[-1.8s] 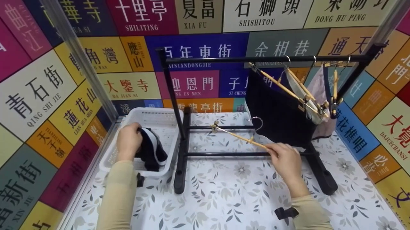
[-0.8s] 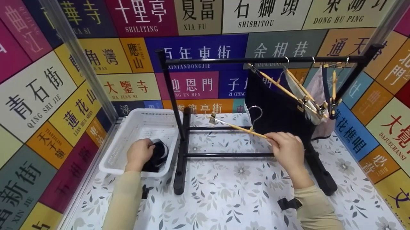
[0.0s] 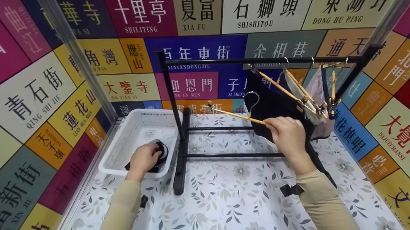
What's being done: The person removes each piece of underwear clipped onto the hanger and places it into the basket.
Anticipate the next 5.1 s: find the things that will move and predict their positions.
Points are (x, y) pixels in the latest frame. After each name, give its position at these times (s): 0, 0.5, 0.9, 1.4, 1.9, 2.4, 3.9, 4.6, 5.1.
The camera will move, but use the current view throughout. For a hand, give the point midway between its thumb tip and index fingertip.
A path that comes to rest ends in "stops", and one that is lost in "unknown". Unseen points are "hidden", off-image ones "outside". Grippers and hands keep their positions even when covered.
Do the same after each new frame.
black underwear with grey trim: (161, 155) (147, 158) stops
wooden clip hanger: (249, 119) (247, 112) (245, 104) (242, 93) (237, 83) (230, 82) (233, 85) stops
left hand: (164, 146) (173, 149) (179, 151) (191, 155) (203, 161) (210, 164) (228, 165) (232, 161) (234, 157)
right hand: (269, 119) (269, 112) (267, 104) (263, 93) (259, 83) (250, 82) (253, 92) (280, 89) (287, 90)

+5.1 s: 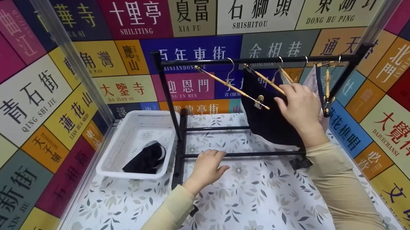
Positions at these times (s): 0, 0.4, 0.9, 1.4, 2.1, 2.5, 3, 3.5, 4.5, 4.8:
wooden clip hanger: (273, 85) (272, 85) (272, 85) (273, 84) (272, 86) (269, 98) (267, 108) (266, 121) (250, 138) (248, 141)
black underwear with lettered waistband: (270, 118) (269, 117) (268, 116) (269, 113) (266, 115) (267, 125) (266, 134) (264, 144) (256, 163) (254, 163)
left hand: (231, 156) (229, 151) (230, 136) (230, 127) (217, 111) (207, 110) (207, 113) (214, 111) (218, 122) (215, 128)
right hand: (282, 89) (286, 94) (294, 93) (296, 90) (296, 92) (295, 101) (296, 112) (292, 123) (275, 140) (272, 142)

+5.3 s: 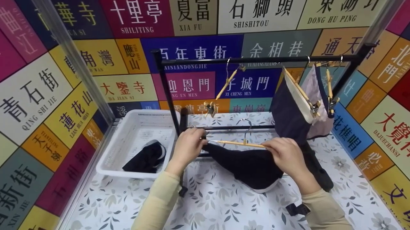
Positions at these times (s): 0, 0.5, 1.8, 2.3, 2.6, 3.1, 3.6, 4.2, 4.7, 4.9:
wooden clip hanger: (244, 144) (235, 141) (228, 154) (228, 157) stops
black underwear with lettered waistband: (248, 165) (235, 160) (228, 170) (228, 171) (227, 172) (227, 172) (227, 172) (224, 175) stops
left hand: (210, 134) (200, 133) (198, 149) (197, 152) (197, 154) (197, 154) (197, 154) (196, 151) stops
right hand: (268, 143) (258, 139) (251, 149) (250, 153) stops

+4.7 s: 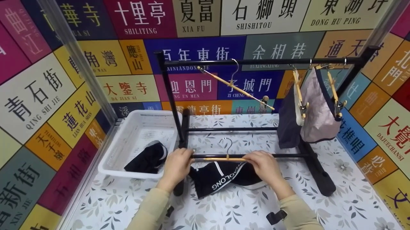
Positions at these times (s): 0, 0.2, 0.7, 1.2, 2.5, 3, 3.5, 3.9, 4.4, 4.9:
left hand: (198, 152) (198, 151) (208, 152) (213, 155) (210, 158) (210, 158) (210, 158) (209, 157) stops

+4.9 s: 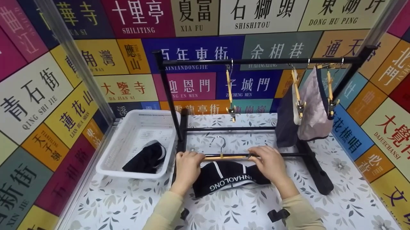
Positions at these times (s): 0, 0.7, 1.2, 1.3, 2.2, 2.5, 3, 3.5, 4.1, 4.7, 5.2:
wooden clip hanger: (222, 157) (224, 160) (224, 161) (225, 161) (230, 163) (233, 164) (242, 163) (249, 159) (254, 158) stops
left hand: (207, 155) (206, 157) (208, 158) (209, 158) (216, 158) (219, 158) (225, 161) (232, 168) (235, 167) (234, 170) (233, 173)
right hand: (252, 151) (249, 153) (242, 156) (241, 156) (244, 159) (246, 160) (255, 161) (263, 160) (268, 159) stops

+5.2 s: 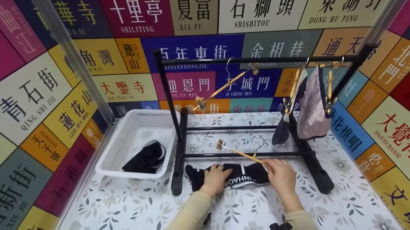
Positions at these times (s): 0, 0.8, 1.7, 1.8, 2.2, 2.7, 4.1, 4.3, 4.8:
black underwear with lettered waistband: (234, 176) (231, 176) (228, 177) (228, 177) (226, 177) (219, 171) (166, 136) (158, 138) (149, 136)
left hand: (234, 172) (231, 176) (227, 174) (227, 173) (225, 171) (219, 158) (164, 123) (155, 124) (140, 130)

